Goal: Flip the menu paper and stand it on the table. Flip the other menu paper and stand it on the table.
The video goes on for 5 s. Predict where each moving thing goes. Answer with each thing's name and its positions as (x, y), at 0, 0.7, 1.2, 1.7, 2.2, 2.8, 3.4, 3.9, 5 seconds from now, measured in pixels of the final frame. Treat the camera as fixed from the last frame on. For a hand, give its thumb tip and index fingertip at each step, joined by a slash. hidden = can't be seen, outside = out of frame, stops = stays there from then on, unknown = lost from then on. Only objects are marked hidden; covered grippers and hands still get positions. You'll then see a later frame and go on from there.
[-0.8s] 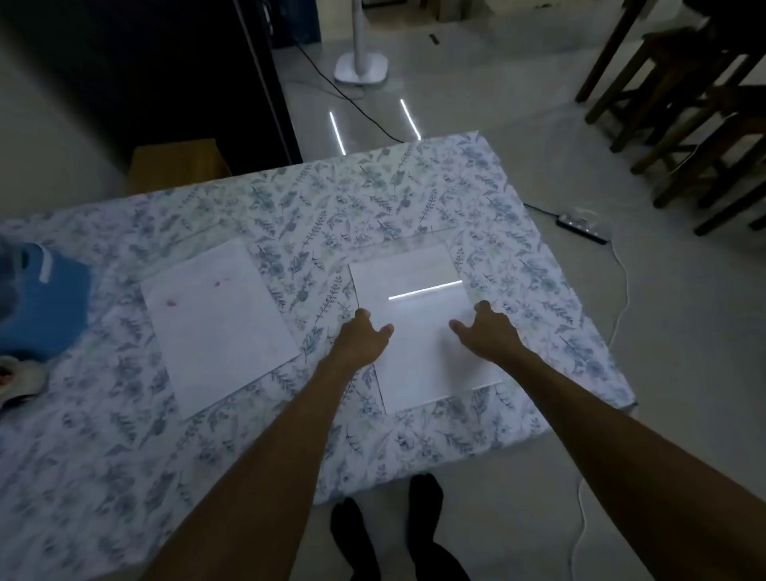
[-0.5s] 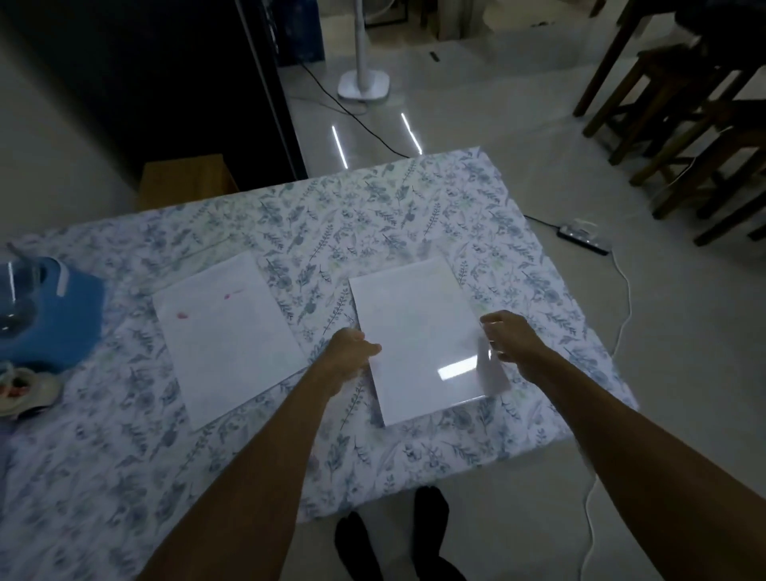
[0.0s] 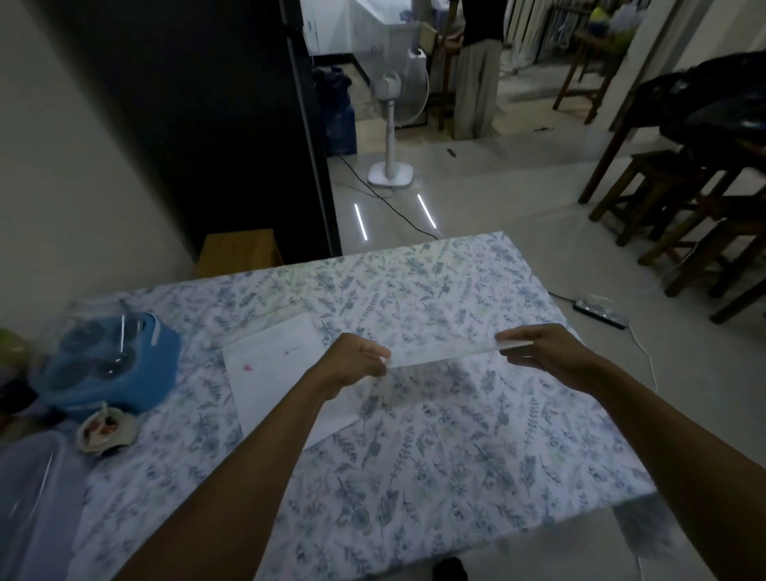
Thai food menu in clear stand: (445, 355) (417, 281) stops
Chinese food menu in clear stand: (285, 377) (285, 377) (285, 377) (285, 377) (285, 377) (280, 391) (269, 364) (269, 331) (268, 323)
left hand: (382, 369)/(385, 359) (375, 280)/(370, 285) (382, 285)/(369, 280) (324, 329)/(305, 326) (253, 417)/(241, 416) (199, 453)/(216, 427) (186, 375)/(183, 370) (195, 307)/(193, 309) (336, 337)/(334, 364)
right hand: (515, 347)/(498, 341) (460, 275)/(465, 277) (460, 278)/(473, 272) (385, 334)/(394, 331) (325, 400)/(340, 376) (354, 412)/(333, 401) (331, 336)/(330, 337) (316, 285)/(318, 284) (434, 317)/(433, 321)

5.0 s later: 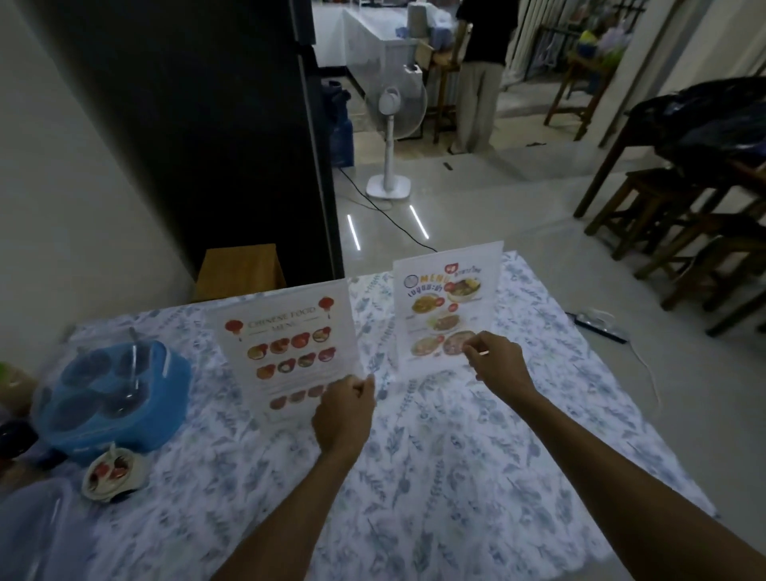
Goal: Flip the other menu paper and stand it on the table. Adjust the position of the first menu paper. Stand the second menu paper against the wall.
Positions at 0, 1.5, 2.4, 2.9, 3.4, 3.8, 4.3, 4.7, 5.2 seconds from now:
Thai food menu in clear stand: (445, 311) (491, 225) (495, 220) (498, 221) (498, 221) (498, 221) (498, 221) (498, 221) hidden
Chinese food menu in clear stand: (292, 357) (292, 357) (292, 357) (292, 357) (292, 357) (292, 357) (273, 304) (170, 239) (74, 271)
left hand: (368, 371)/(365, 399) (468, 251)/(458, 251) (475, 250)/(453, 246) (463, 277)/(436, 268) (361, 407)/(341, 402) (250, 403)/(225, 399) (242, 332)/(231, 324) (139, 273)/(128, 264) (41, 292)/(28, 297)
right hand: (467, 348)/(465, 351) (527, 242)/(528, 245) (529, 241)/(539, 238) (494, 267)/(503, 261) (387, 370)/(401, 344) (339, 387)/(352, 358) (322, 331)/(326, 316) (228, 276)/(234, 269) (145, 297)/(148, 296)

